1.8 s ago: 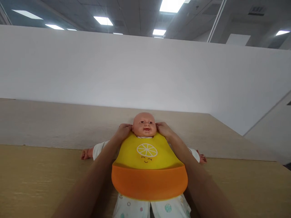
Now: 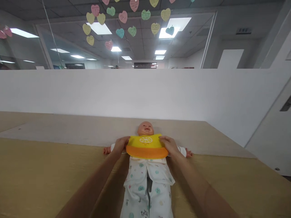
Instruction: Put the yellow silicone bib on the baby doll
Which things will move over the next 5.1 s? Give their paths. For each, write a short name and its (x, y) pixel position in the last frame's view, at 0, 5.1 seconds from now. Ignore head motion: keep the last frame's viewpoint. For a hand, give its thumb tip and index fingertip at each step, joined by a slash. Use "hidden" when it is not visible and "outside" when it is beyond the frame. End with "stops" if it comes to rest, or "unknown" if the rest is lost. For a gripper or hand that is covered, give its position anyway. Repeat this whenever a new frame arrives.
left hand: (130, 138)/(131, 138) (129, 155)/(130, 159)
right hand: (161, 139)/(159, 137) (176, 189)/(171, 190)

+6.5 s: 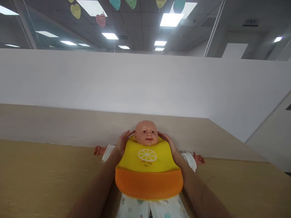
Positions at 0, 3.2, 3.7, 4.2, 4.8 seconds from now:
yellow silicone bib with orange pocket: (148, 168) outside outside outside outside
baby doll in white pajamas: (147, 136) outside (149, 210) (148, 203) (151, 198)
left hand: (131, 132)/(137, 131) (130, 214)/(134, 192) (125, 206)/(132, 187) (125, 205)/(132, 189) (124, 203)/(131, 189)
right hand: (162, 136)/(158, 133) (161, 180)/(158, 180) (163, 182)/(160, 186) (162, 182)/(159, 186) (160, 183)/(159, 186)

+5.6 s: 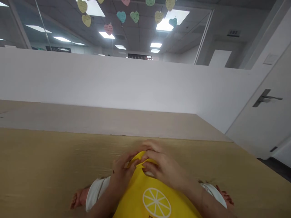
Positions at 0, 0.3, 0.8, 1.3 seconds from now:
yellow silicone bib with orange pocket: (156, 200) (161, 202) (256, 165) (223, 141)
baby doll in white pajamas: (149, 172) (161, 166) (153, 199) (153, 199)
left hand: (138, 161)/(137, 158) (131, 154)/(133, 155) (135, 163)/(137, 166) (135, 165)/(137, 167)
right hand: (145, 164)/(142, 166) (162, 150)/(161, 150) (262, 105)/(270, 107) (242, 112)/(248, 113)

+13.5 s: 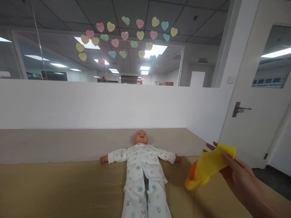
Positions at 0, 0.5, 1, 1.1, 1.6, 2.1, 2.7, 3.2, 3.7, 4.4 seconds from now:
yellow silicone bib with orange pocket: (208, 165) (207, 181) (161, 182) (155, 176) (146, 150) (143, 154) (142, 157) (143, 160) (143, 160) (143, 162)
baby doll in white pajamas: (143, 167) (143, 167) (143, 167) (143, 167) (143, 167) (143, 167) (143, 167) (140, 129) stops
right hand: (221, 150)/(213, 144) (207, 167)/(183, 155) (183, 137)/(171, 128) (179, 132)/(168, 125) (159, 121)/(156, 120) (151, 132)/(150, 132) (148, 137)/(147, 139) (147, 140)/(146, 140) unknown

